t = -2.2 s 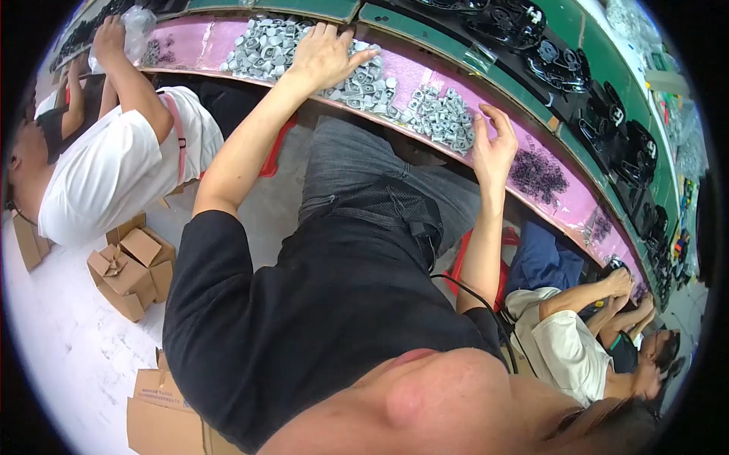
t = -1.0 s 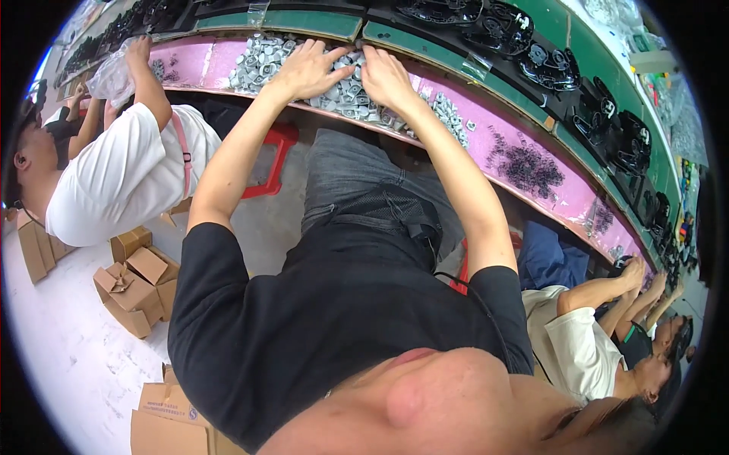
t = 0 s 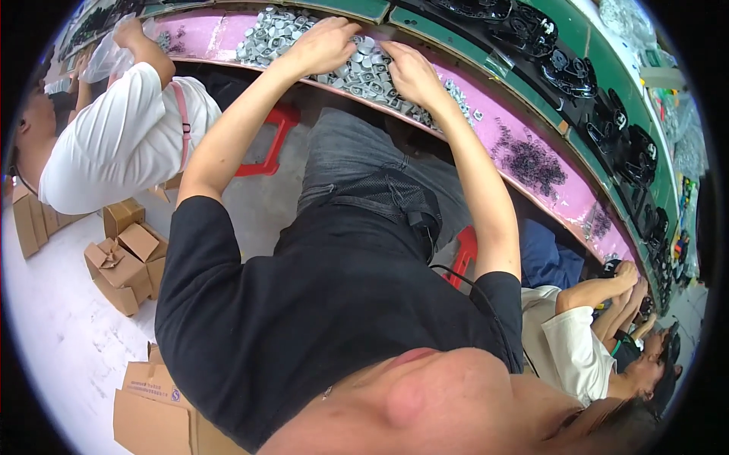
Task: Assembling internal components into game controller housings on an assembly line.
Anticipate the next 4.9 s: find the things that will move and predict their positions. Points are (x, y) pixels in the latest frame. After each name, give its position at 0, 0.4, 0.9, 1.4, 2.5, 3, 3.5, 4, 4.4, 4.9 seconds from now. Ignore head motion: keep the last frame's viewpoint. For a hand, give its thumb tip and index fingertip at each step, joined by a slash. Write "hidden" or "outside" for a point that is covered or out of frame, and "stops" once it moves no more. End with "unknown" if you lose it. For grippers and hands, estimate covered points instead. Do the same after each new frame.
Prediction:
small grey plastic bracket: hidden hidden hidden hidden hidden (464, 104) (485, 98) (551, 143) (513, 121) (493, 111)
left hand: (353, 43)/(361, 31) (371, 36)/(354, 23) (337, 49)/(348, 34) (331, 32)/(322, 25) (333, 47)/(337, 37) (381, 56)/(381, 50) (435, 66)/(437, 59) (500, 105)/(504, 101) (501, 90)/(501, 83) (497, 90)/(498, 84)
right hand: (395, 60)/(384, 40) (380, 49)/(385, 35) (350, 46)/(349, 33) (355, 47)/(358, 38) (353, 65)/(349, 48) (467, 111)/(471, 104) (488, 100)/(492, 95) (548, 144)/(552, 139) (506, 123)/(512, 116) (507, 104)/(512, 99)

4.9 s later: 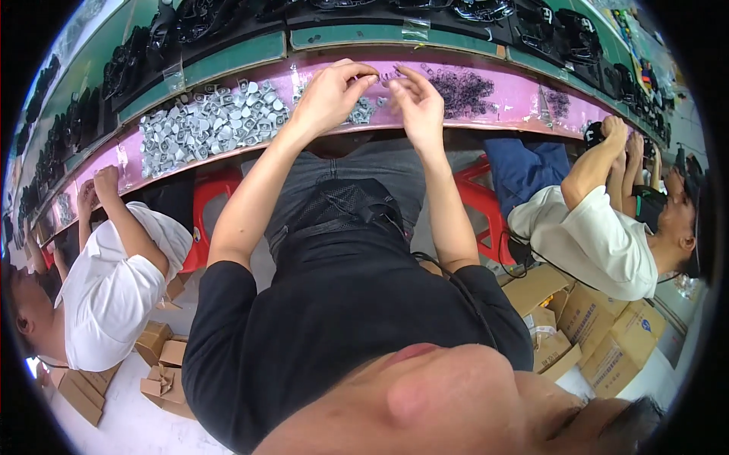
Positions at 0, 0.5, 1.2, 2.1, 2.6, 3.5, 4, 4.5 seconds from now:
small grey plastic bracket: (382, 101) (382, 101) (382, 101) (382, 101) (382, 101) (367, 104) (352, 104) (284, 95)
tangle of small black springs: (386, 77) (395, 80) (385, 89) (406, 68) hidden hidden hidden hidden
small black spring: hidden hidden hidden (362, 63) (307, 74) (357, 92) (342, 99) hidden
left hand: (372, 80)/(371, 72) (381, 87)/(385, 105) (371, 94)/(370, 86) (357, 65)/(365, 69) (310, 83)/(311, 74) (353, 91)/(352, 79) (336, 101)/(334, 79) (263, 124)/(258, 109)
right hand: (391, 84)/(394, 74) (403, 76)/(396, 71) (394, 87)/(387, 81) (406, 74)/(404, 61) (395, 100)/(389, 88) (370, 112)/(368, 93) (353, 113)/(352, 99) (284, 97)/(284, 88)

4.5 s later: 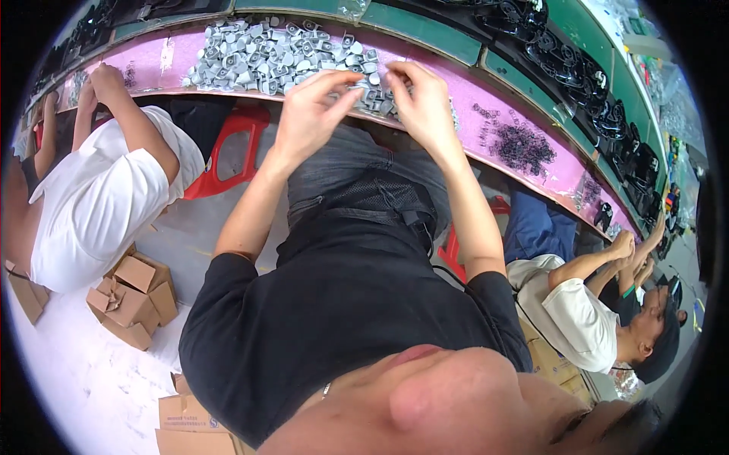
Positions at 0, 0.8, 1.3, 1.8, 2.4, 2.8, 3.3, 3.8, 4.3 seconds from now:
black controller housing: hidden hidden hidden hidden (558, 34) (558, 34) (548, 24) (530, 86) (466, 120)
small grey plastic bracket: (387, 75) (409, 68) (418, 80) (425, 82) (418, 85) (429, 61) (410, 66) (399, 64) (438, 84)
grey plastic trigger button: (358, 84) (364, 83) (407, 106) (420, 95) (417, 93) (425, 65) (406, 70) (397, 68) (433, 86)
left hand: (361, 95)/(362, 78) (357, 95)/(362, 77) (401, 114)/(413, 100) (409, 105)/(414, 93) (411, 101)/(425, 72) (421, 78)/(432, 49) (401, 81)/(409, 53) (391, 79)/(396, 49) (431, 95)/(445, 73)
right hand: (389, 78)/(390, 69) (397, 77)/(399, 58) (430, 94)/(424, 67) (439, 91)/(430, 71) (433, 89)/(430, 64) (513, 30)/(505, 54) (503, 21)/(485, 32) (556, 90)/(561, 83) (457, 92)/(448, 76)

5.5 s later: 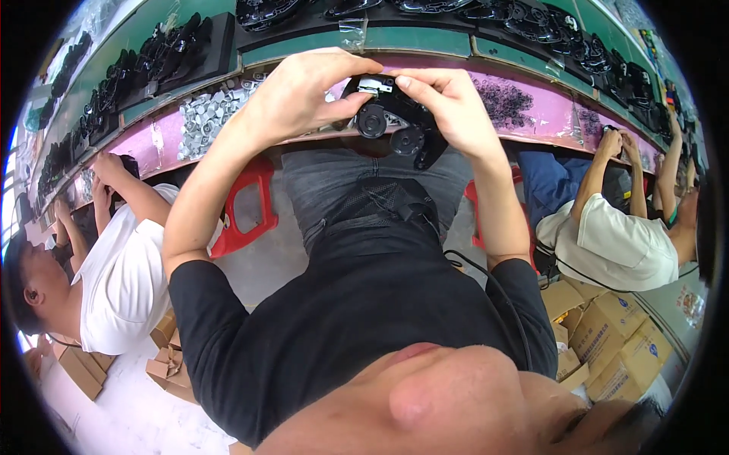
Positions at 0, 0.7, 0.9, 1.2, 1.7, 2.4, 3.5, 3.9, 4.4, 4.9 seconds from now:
black controller housing: (399, 114) (396, 119) (394, 117) (387, 118) (382, 118) (548, 14) outside stops
black controller housing: hidden hidden hidden hidden hidden hidden outside (478, 26) outside outside
small grey plastic bracket: (375, 85) (375, 93) (373, 93) (364, 98) (352, 93) hidden hidden hidden hidden hidden
grey plastic trigger button: (368, 88) (369, 96) (364, 96) (357, 97) (347, 98) hidden hidden hidden hidden hidden
left hand: (361, 95)/(377, 66) (360, 100)/(358, 85) (351, 99)/(352, 86) (338, 101)/(342, 87) (322, 90)/(326, 78) (365, 47)/(365, 36) (470, 25)/(471, 13) (392, 36)/(367, 7) outside/(274, 15) outside
right hand: (400, 79)/(383, 74) (395, 80)/(382, 82) (389, 80)/(378, 82) (381, 80)/(370, 81) (378, 77)/(365, 79) outside (567, 18)/(568, 7) (508, 45)/(483, 34) outside outside

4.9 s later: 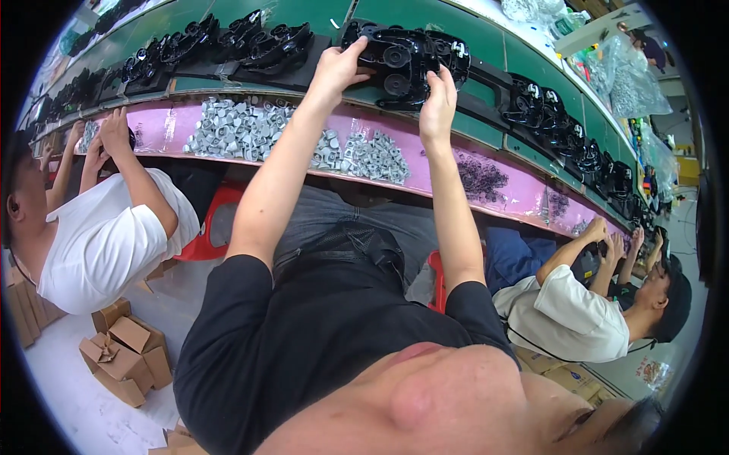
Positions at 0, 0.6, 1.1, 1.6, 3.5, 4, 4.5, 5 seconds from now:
black controller housing: (410, 74) (433, 122) (435, 132) (447, 133) hidden hidden hidden hidden
left hand: (366, 38)/(365, 51) outside outside outside (340, 137)/(339, 130) (343, 135)/(344, 127) (383, 143)/(383, 127) (410, 159)/(407, 148)
right hand: (430, 72)/(424, 60) (447, 128)/(433, 113) (441, 159)/(440, 146) (459, 159)/(453, 147) (415, 152)/(416, 148) (433, 158)/(433, 152) (420, 152)/(417, 146) (419, 150)/(421, 143)

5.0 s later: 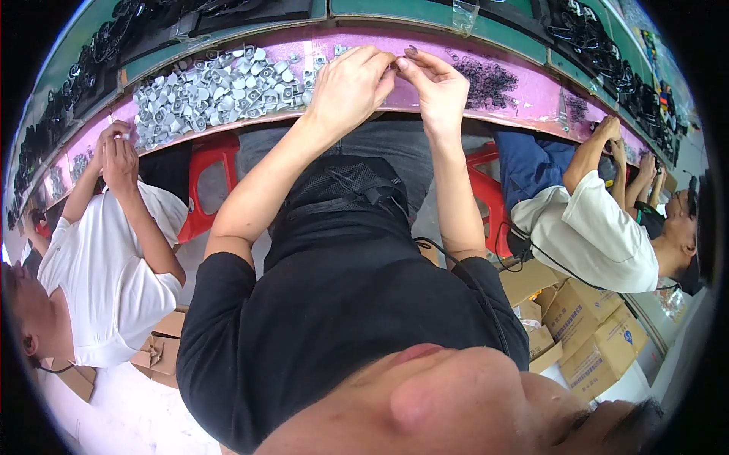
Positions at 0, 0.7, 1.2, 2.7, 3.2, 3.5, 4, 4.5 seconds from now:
tangle of small black springs: (403, 57) (408, 62) (438, 59) (426, 81) (409, 81) (401, 68) (400, 78) (386, 56)
left hand: (394, 74)/(388, 60) (399, 70)/(394, 61) (389, 69)/(387, 76) (415, 84)/(417, 74) (402, 89)/(398, 77) (392, 73)/(387, 61) (390, 86)/(388, 70) (381, 71)/(380, 75)
right hand: (406, 60)/(407, 49) (410, 60)/(406, 53) (447, 57)/(437, 50) (422, 89)/(425, 83) (418, 72)/(404, 81) (417, 58)/(401, 66) (406, 60)/(395, 71) (391, 68)/(388, 61)

